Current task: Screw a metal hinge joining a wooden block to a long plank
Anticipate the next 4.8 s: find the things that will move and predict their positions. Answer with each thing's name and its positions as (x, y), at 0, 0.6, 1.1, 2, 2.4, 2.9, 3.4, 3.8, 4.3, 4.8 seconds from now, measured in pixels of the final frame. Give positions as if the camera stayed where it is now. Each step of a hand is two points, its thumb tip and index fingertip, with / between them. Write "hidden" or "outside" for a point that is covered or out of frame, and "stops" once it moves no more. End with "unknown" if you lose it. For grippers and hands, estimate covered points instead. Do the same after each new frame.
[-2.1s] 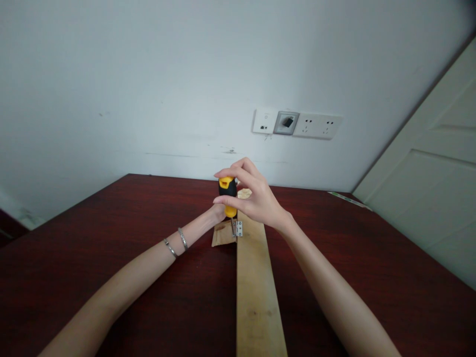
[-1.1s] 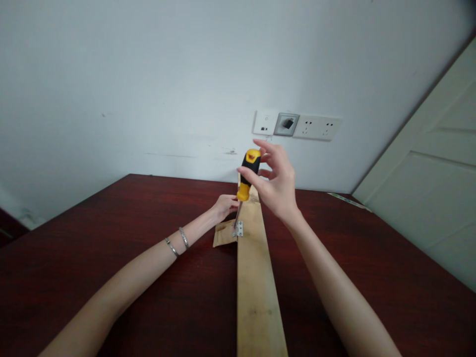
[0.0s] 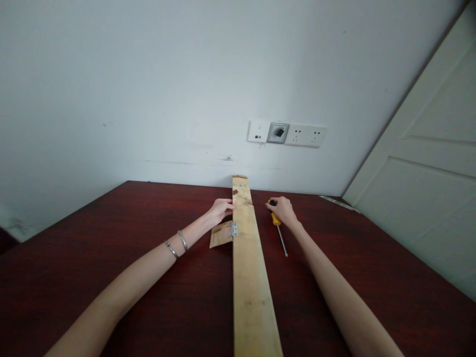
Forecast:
yellow and black screwdriver: (277, 221) (277, 222) (277, 223) (281, 238) stops
small hinged wooden block: (220, 235) (220, 235) (220, 235) (220, 235) (220, 235) (221, 234) (220, 233) (222, 231) (220, 229) (232, 217)
left hand: (238, 208)/(240, 204) (238, 208)/(240, 203) (238, 208)/(240, 204) (238, 207)/(240, 203) (239, 207)/(241, 203) (239, 207)/(240, 202) (235, 200)/(235, 202) (217, 236)/(222, 221) (213, 244)/(219, 225) (232, 226)/(244, 198)
right hand: (267, 204)/(270, 200) (268, 206)/(271, 202) (268, 206)/(271, 203) (264, 197)/(263, 196) (250, 198)/(248, 204) (247, 205)/(246, 208) (247, 203)/(245, 205) stops

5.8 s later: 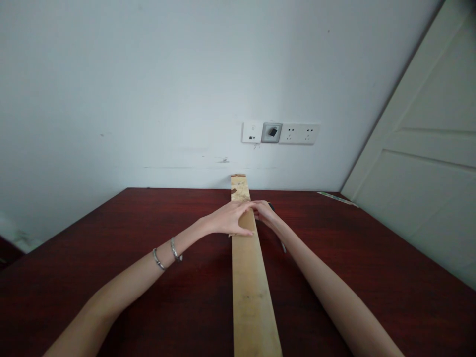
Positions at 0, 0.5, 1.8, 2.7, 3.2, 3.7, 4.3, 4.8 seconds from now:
long wooden plank: (248, 260) (248, 258) (246, 259) (274, 242) (371, 265) (371, 264) (360, 259) (364, 257)
small hinged wooden block: (244, 222) (217, 222) (216, 232) (238, 222) (321, 237) (325, 243) (319, 240) (321, 241)
left hand: (251, 236)/(257, 205) (206, 231)/(220, 198) (235, 205)/(235, 204) (256, 194)/(256, 192) (329, 207)/(327, 206) (331, 215)/(328, 215) (322, 212)/(320, 214) (294, 200)/(294, 199)
right hand: (246, 204)/(245, 206) (246, 202)/(244, 204) (246, 204)/(246, 206) (278, 295)/(282, 261) (392, 315)/(385, 282) (401, 309)/(390, 281) (386, 299)/(378, 275) (383, 296)/(376, 274)

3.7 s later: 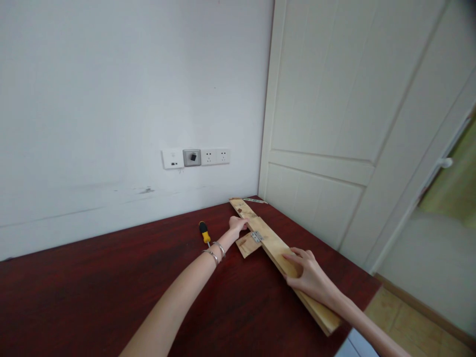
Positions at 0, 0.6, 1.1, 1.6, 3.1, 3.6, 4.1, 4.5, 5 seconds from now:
yellow and black screwdriver: (206, 237) (206, 237) (206, 237) (205, 239) (239, 212) (255, 205) (256, 210) stops
left hand: (250, 219)/(248, 220) (245, 219)/(244, 221) (223, 215)/(223, 214) (210, 227)/(206, 225) (233, 205)/(228, 204) (190, 218)/(192, 220) (159, 226)/(162, 228) (145, 236)/(149, 233) (147, 244)/(147, 237)
right hand: (287, 275)/(282, 257) (282, 272)/(279, 255) (282, 270)/(278, 255) (282, 270)/(281, 252) (240, 215)/(240, 210) (252, 204)/(254, 201) (255, 206)/(257, 203) (252, 207)/(258, 208) (195, 227)/(201, 220)

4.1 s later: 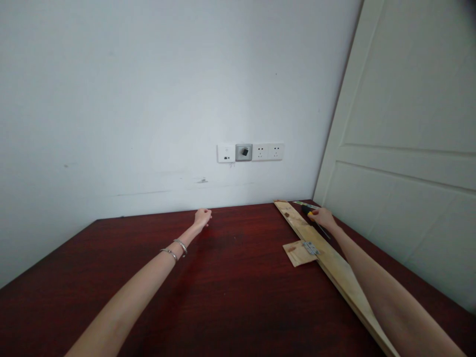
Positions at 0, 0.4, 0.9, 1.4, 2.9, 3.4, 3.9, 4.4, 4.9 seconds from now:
left hand: (210, 213)/(212, 215) (199, 219)/(202, 217) (200, 226)/(200, 220) (201, 227)/(200, 221) (200, 228)/(201, 222) (200, 227)/(201, 222) (216, 214)/(218, 215) (291, 224)/(293, 225) (300, 229)/(301, 235)
right hand: (309, 210)/(312, 207) (305, 211)/(313, 214) (241, 221)/(247, 214) (235, 229)/(240, 223) stops

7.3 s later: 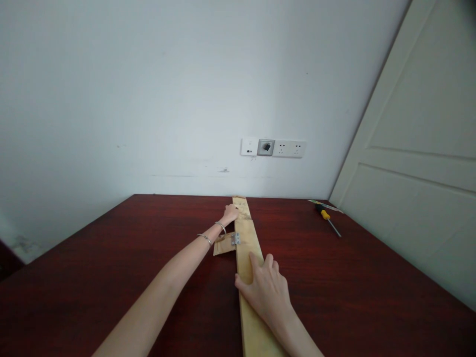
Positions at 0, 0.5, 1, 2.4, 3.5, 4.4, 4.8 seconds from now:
yellow and black screwdriver: (326, 215) (326, 215) (326, 215) (326, 215) hidden (274, 188) (249, 204)
left hand: (243, 206)/(241, 205) (240, 210)/(237, 212) (240, 211)/(237, 213) (231, 218)/(235, 220) (228, 219)/(232, 218) (230, 260)/(236, 233) (231, 261)/(235, 239)
right hand: (241, 275)/(251, 258) (243, 276)/(252, 256) (244, 278)/(253, 258) (303, 210)/(307, 202) unknown

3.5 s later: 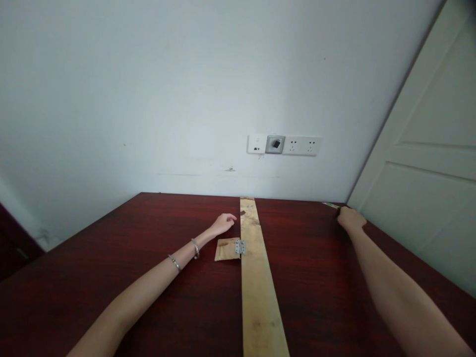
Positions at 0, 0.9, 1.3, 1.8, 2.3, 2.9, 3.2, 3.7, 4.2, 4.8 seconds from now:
yellow and black screwdriver: hidden (274, 199) (231, 218) (235, 214) (231, 217) (231, 218) (233, 217) (234, 217) (234, 217) (232, 213)
left hand: (232, 221)/(237, 220) (233, 268)/(240, 237) (233, 269)/(239, 244) stops

